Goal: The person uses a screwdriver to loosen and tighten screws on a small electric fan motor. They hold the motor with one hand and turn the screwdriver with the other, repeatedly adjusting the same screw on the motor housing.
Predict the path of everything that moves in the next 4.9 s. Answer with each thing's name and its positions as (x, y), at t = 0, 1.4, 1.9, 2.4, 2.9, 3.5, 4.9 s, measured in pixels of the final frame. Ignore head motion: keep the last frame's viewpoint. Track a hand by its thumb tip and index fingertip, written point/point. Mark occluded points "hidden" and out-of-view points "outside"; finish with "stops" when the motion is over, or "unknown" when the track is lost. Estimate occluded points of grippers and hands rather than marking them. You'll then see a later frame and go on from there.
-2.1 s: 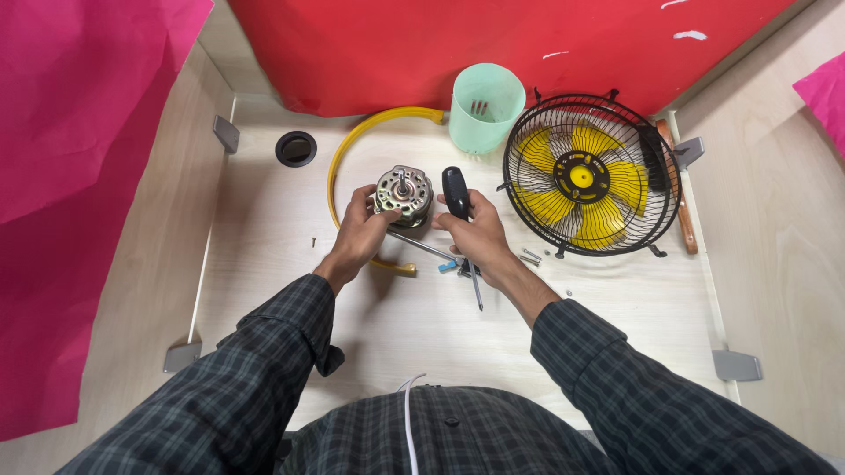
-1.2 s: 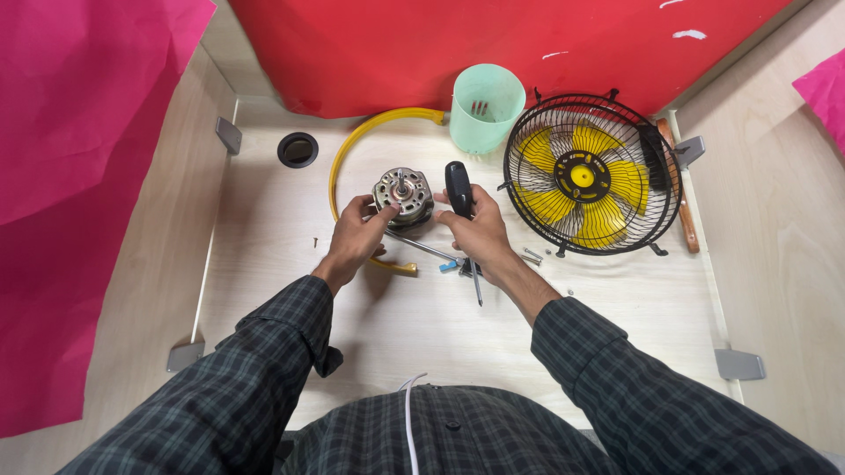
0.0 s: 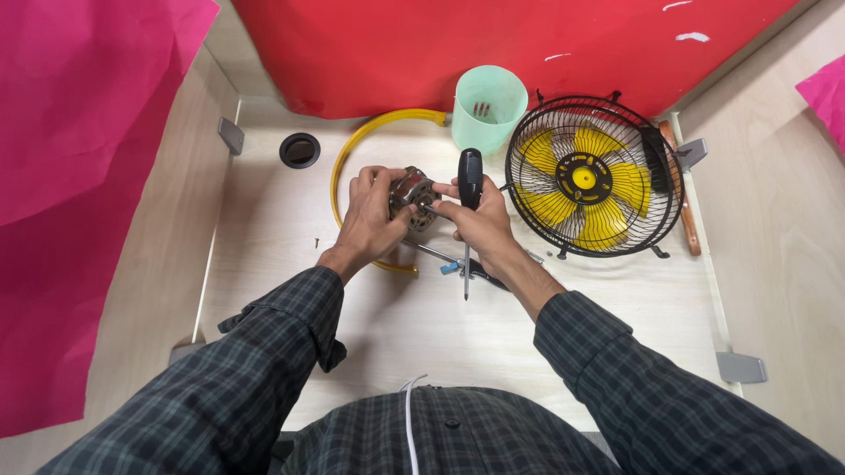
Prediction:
small metal fan motor: (411, 199) (413, 200) (404, 204) (413, 216) (429, 225) (420, 225) (412, 200)
black-handled screwdriver: (469, 214) (475, 228) (479, 221) (461, 221) (471, 234) (468, 224) (473, 224)
left hand: (411, 212)/(401, 177) (431, 229)/(396, 189) (395, 189)/(378, 203) (386, 185)/(413, 228) (394, 202)/(414, 266) (392, 196)/(413, 237) (391, 198)/(399, 214)
right hand: (436, 205)/(453, 185) (445, 205)/(455, 207) (465, 180)/(466, 191) (417, 218)/(435, 194) (443, 184)/(439, 207) (424, 205)/(441, 205) (439, 229)/(451, 213)

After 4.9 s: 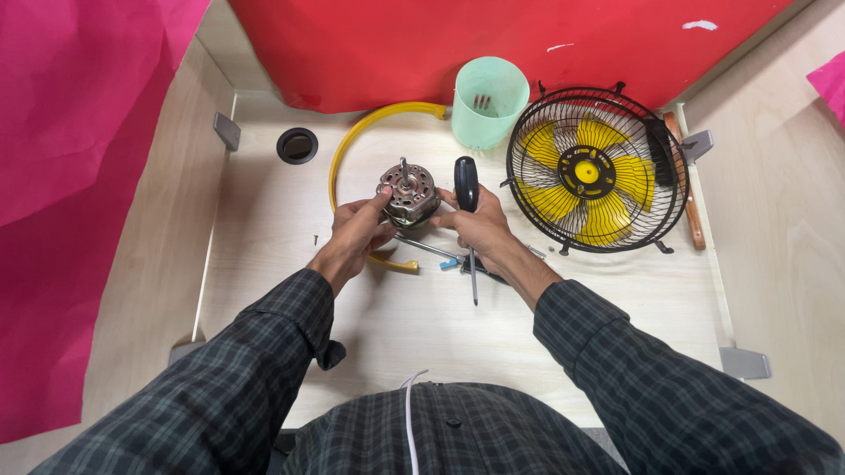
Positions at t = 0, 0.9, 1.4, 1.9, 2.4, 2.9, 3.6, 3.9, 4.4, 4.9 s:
black-handled screwdriver: (469, 218) (469, 224) (472, 177) (451, 214) (449, 208) (462, 162) (478, 158) (479, 163) (480, 164) (474, 158)
left hand: (387, 193)/(395, 209) (364, 212)/(368, 195) (393, 228)/(370, 193) (407, 214)/(377, 192) (411, 199)/(376, 183) (403, 196)/(371, 185) (410, 204)/(358, 180) (411, 205)/(367, 179) (414, 205)/(370, 176) (412, 205)/(376, 174)
right hand: (435, 224)/(447, 207) (450, 218)/(453, 209) (455, 164)/(458, 162) (428, 189)/(433, 193) (434, 177)/(427, 182) (453, 138)/(454, 143) (490, 134)/(477, 147) (493, 139)/(479, 152) (499, 139)/(482, 155) (477, 137)/(471, 145)

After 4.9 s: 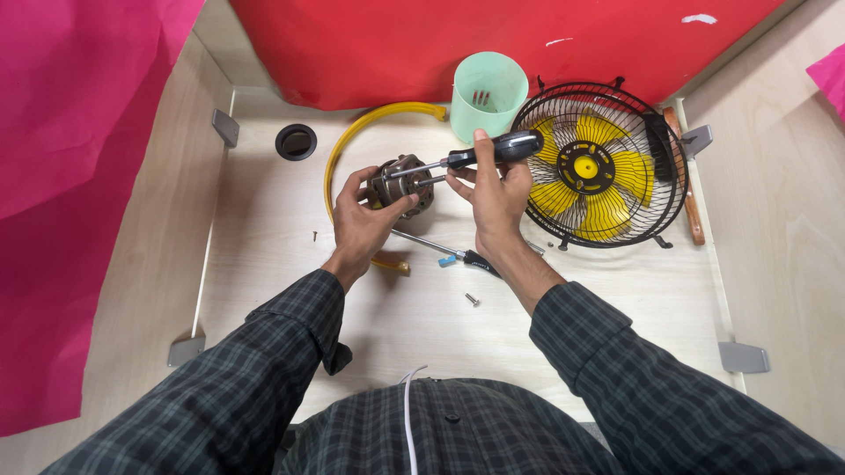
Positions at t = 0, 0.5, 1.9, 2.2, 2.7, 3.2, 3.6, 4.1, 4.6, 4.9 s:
right hand: (480, 133)/(474, 141) (457, 147)/(476, 130) (457, 151)/(483, 143) (461, 157)/(493, 122) (471, 140)/(503, 135) (458, 154)/(497, 127) (462, 146)/(490, 143) (451, 154)/(493, 128) (461, 141)/(485, 139) (453, 150)/(489, 133)

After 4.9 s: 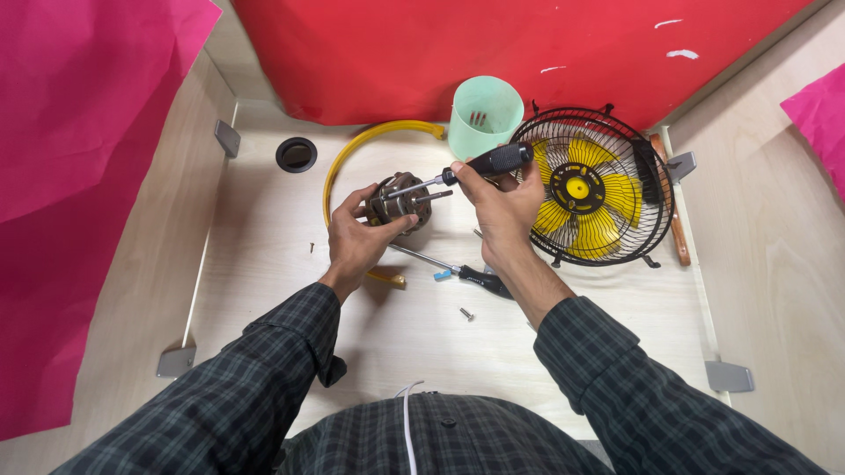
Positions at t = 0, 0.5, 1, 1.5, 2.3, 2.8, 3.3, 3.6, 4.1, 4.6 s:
black-handled screwdriver: (470, 169) (469, 177) (466, 178) (467, 177) (462, 170) (462, 178) (462, 178) (485, 158) (449, 210) (435, 229)
left hand: (412, 222)/(377, 190) (412, 222)/(376, 189) (410, 222)/(374, 190) (410, 221)/(375, 190) (411, 222)/(373, 191) (410, 222)/(372, 191) (411, 223)/(372, 192) (415, 228)/(379, 188) (425, 237)/(393, 191) (424, 234)/(393, 210)
right hand: (458, 168)/(493, 152) (458, 166)/(490, 160) (452, 174)/(484, 156) (454, 169)/(489, 159) (453, 173)/(486, 149) (451, 167)/(478, 156) (453, 174)/(477, 155) (500, 129)/(510, 135) (420, 205)/(430, 202) (409, 228)/(411, 207)

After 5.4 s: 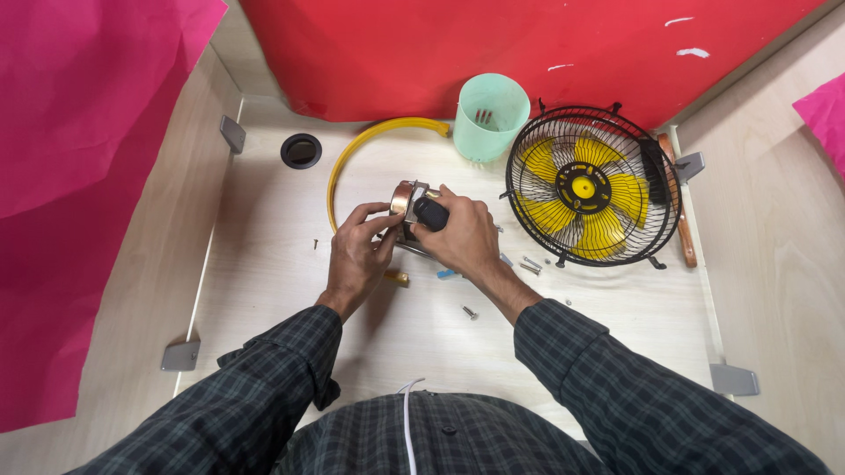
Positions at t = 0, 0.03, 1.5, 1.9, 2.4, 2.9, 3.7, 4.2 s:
black-handled screwdriver: (444, 228) (444, 228) (449, 227) (448, 226) (448, 226) (452, 231) (463, 248) (462, 244)
right hand: (419, 228)/(426, 216) (418, 229)/(427, 215) (419, 233)/(432, 204) (420, 232)/(434, 204) (421, 233)/(436, 205) (424, 234)/(433, 227) (426, 227)/(432, 228) (424, 227)/(435, 234)

